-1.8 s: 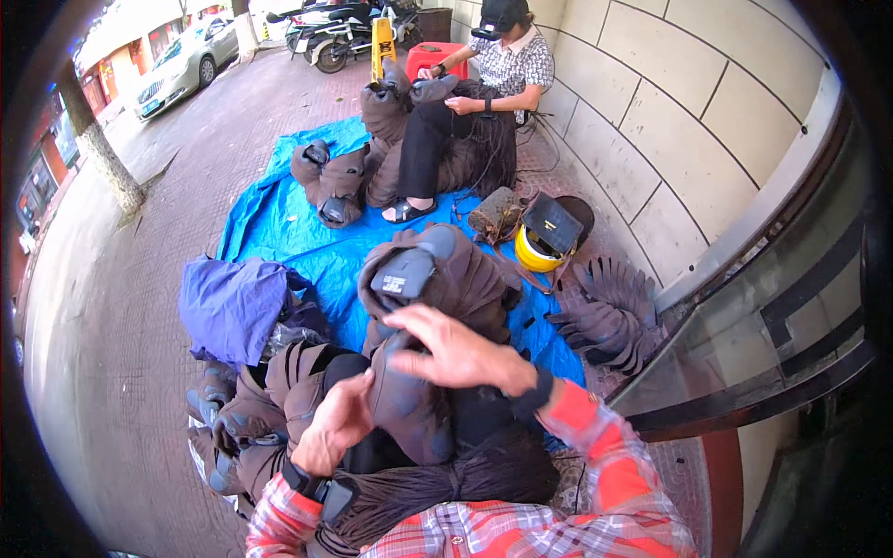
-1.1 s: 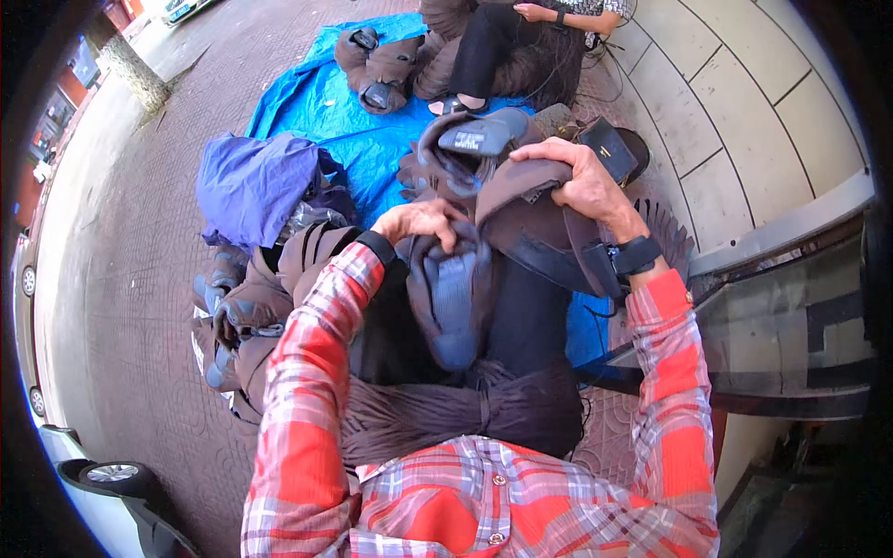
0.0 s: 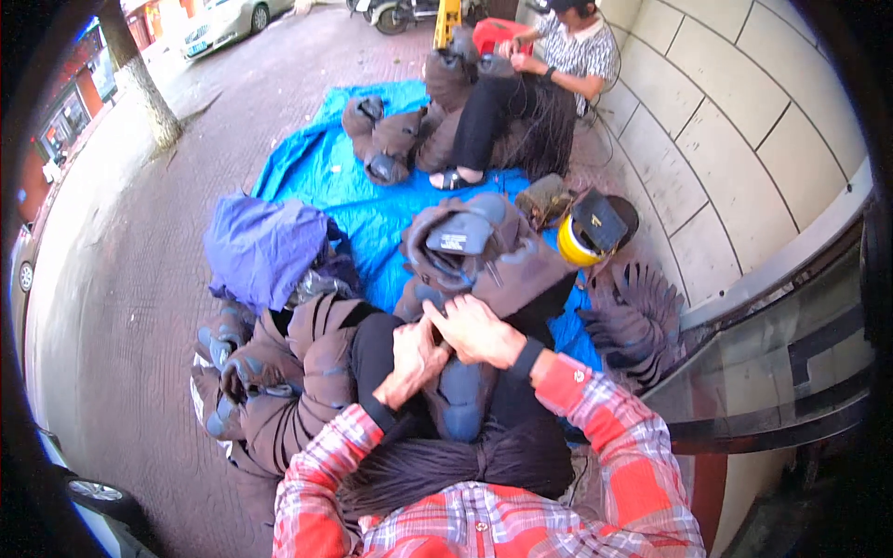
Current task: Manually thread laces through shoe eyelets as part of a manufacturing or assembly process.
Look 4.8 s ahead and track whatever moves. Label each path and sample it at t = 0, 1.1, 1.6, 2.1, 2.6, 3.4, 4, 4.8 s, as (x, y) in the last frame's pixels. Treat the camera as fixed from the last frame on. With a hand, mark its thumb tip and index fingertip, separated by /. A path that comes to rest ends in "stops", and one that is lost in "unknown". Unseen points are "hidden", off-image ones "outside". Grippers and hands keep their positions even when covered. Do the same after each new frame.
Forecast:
stack of brown and blue shoe uppers: (458, 377) (512, 369) (513, 373) (548, 358) (550, 355) (552, 374) (528, 314) (464, 334)
stack of brown and blue shoe uppers: (463, 247) (558, 260) (538, 257) (557, 246) (553, 245) (479, 255) (386, 261) (425, 243)
left hand: (448, 334)/(435, 318) (461, 303)/(480, 321) (465, 310)/(487, 330) (507, 338)/(504, 303) (523, 347)/(523, 291) (490, 355)/(496, 355) (492, 400)/(483, 368) (393, 311)/(376, 297)
right hand: (451, 331)/(436, 308) (576, 327)/(560, 292) (553, 318)/(530, 284) (604, 265)/(595, 253) (599, 257)/(593, 250) (596, 295)/(592, 265) (489, 222)/(467, 206) (455, 244)/(455, 243)

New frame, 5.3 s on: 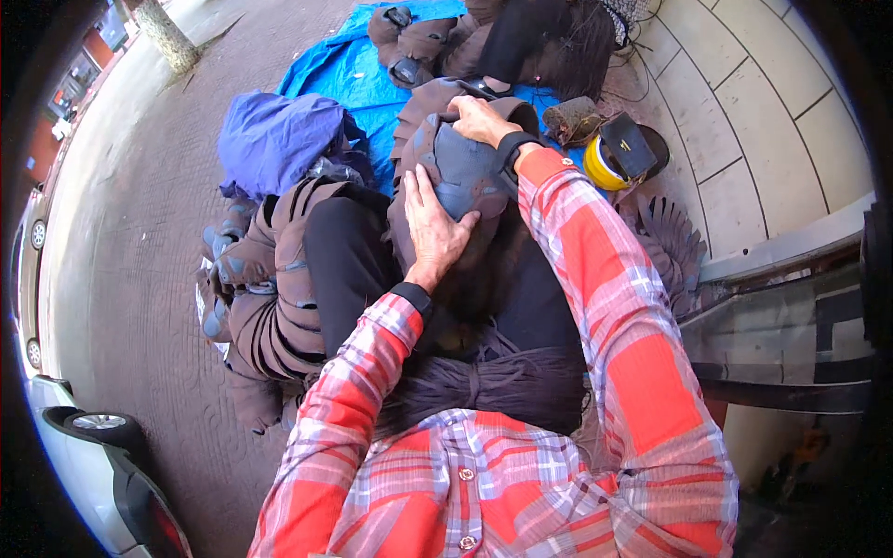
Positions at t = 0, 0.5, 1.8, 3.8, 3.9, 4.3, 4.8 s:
stack of brown and blue shoe uppers: (453, 188) (464, 220) (455, 217) (456, 201) stops
brown shoelace: hidden hidden hidden (147, 236) (258, 248) (409, 208) (482, 269)
left hand: (473, 218)/(419, 171) (461, 299)/(443, 237) (453, 244)/(407, 213) (85, 220)/(91, 214) (213, 237)/(223, 227) (209, 202)/(204, 217) (260, 288)/(257, 292)
right hand: (453, 126)/(450, 107) (452, 179)/(454, 168) (477, 206)/(474, 196) (378, 237)/(375, 206) (314, 238)/(312, 188) (567, 242)/(560, 244) (615, 262)/(610, 257)

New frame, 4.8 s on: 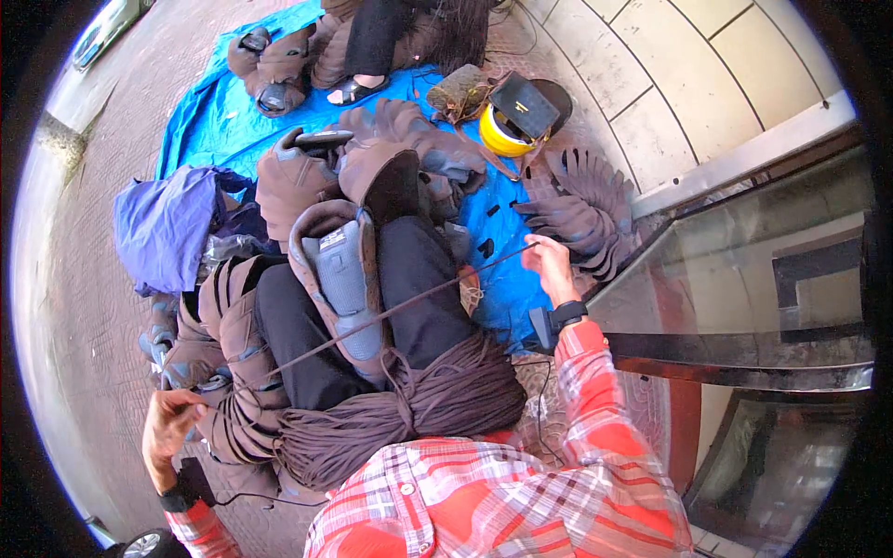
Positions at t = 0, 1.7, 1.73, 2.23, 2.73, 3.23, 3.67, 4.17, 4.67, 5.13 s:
brown shoelace: (391, 311) (368, 356) (368, 356) (367, 357) (367, 356) (367, 356) (366, 357) (368, 353) (365, 359) (338, 319)
left hand: (202, 409)/(202, 412) (333, 333)/(336, 326) (333, 333)/(336, 326) (334, 335)/(337, 326) (333, 334)/(338, 325) (332, 334)/(337, 326) (335, 334)/(339, 325) (349, 327)/(342, 309) (304, 327)/(303, 321) (135, 314)/(137, 326)
right hand: (532, 241)/(526, 236) (375, 316)/(377, 309) (375, 316)/(377, 309) (376, 313)/(376, 307) (376, 314)/(376, 308) (376, 316)/(376, 311) (374, 309)/(368, 309) (378, 314)/(359, 303) (382, 310)/(364, 296) (472, 231)/(457, 221)

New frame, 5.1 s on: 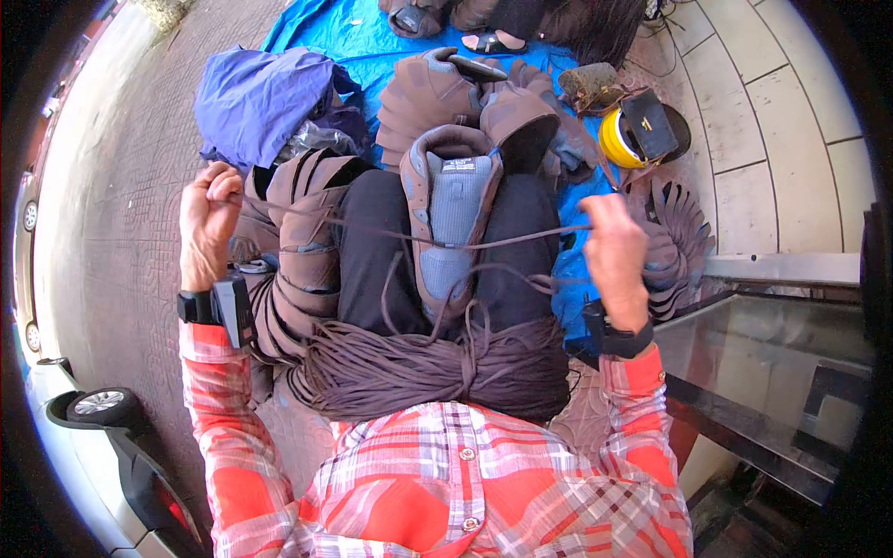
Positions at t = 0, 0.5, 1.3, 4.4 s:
brown shoelace: (446, 247) (463, 244) (499, 228) (431, 244)
left hand: (210, 162)/(207, 174) (54, 310)/(58, 297) (490, 206)/(498, 218) (276, 234)/(283, 228)
right hand: (599, 220)/(590, 205) (677, 252)/(674, 247) (601, 166)/(562, 152) (523, 221)/(520, 212)

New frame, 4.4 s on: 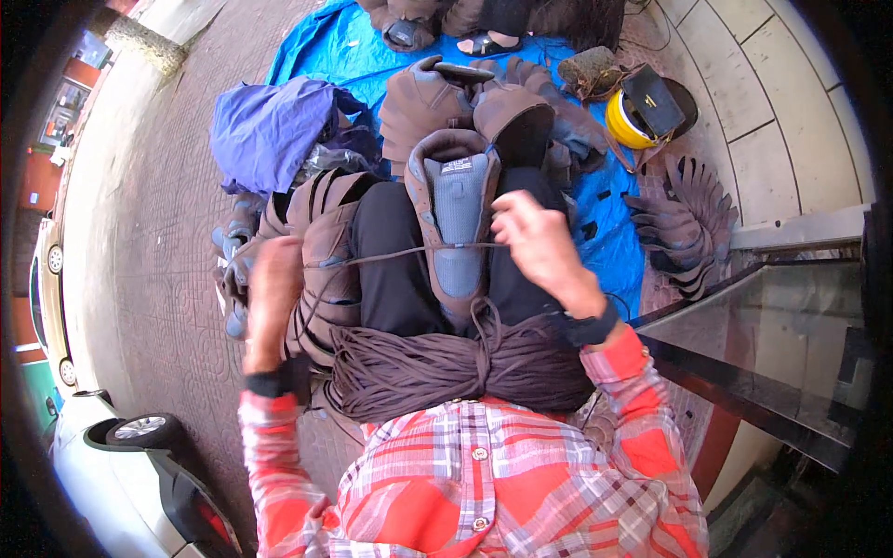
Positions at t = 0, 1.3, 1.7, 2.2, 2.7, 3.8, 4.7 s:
brown shoelace: (440, 247) (460, 248) stops
left hand: (294, 254)/(300, 248) (429, 248)/(423, 245) (433, 248)/(427, 245) (429, 253)/(429, 247) (432, 245)/(438, 231) (441, 225)/(434, 225) (433, 166)/(451, 176)
right hand: (524, 213)/(521, 205) (495, 255)/(501, 249) (495, 254)/(501, 250) (493, 253)/(498, 249) (487, 234)/(487, 229) (473, 217)/(482, 216) (480, 167)/(477, 180)

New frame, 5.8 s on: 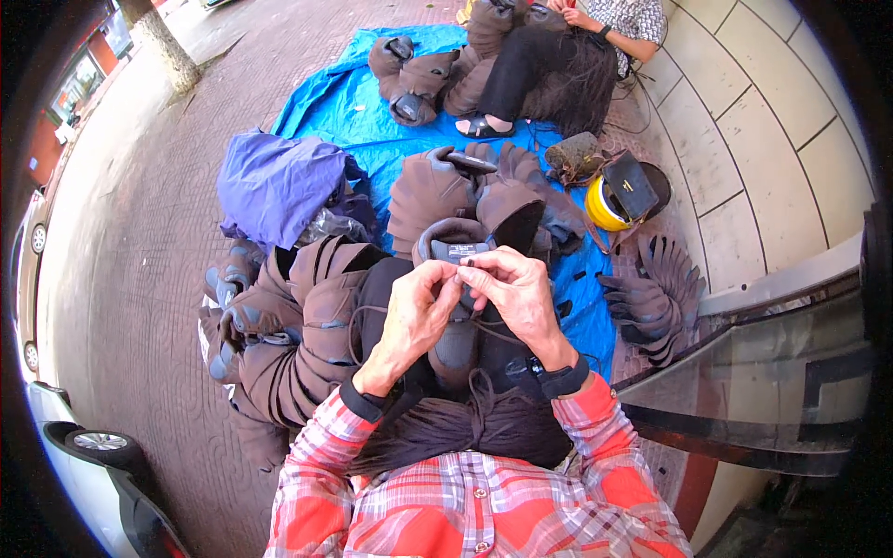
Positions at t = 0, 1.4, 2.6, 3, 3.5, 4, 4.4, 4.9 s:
brown shoelace: (460, 319) (488, 268) (436, 224) (444, 231) (441, 242) (468, 272) (471, 277) (475, 285)
left hand: (458, 276)/(459, 278) (443, 378)/(463, 362) (453, 325)/(446, 318) (460, 324)/(454, 322) (446, 374)/(464, 352) (430, 322)/(431, 315) (439, 321)/(438, 314) (440, 315)/(436, 324)
right hand: (465, 273)/(464, 265) (558, 57)/(545, 61) (744, 108)/(733, 104) (724, 92)/(714, 89) (707, 84)/(700, 84) (683, 77)/(679, 79) (689, 111)/(686, 112) (687, 119)/(687, 122)

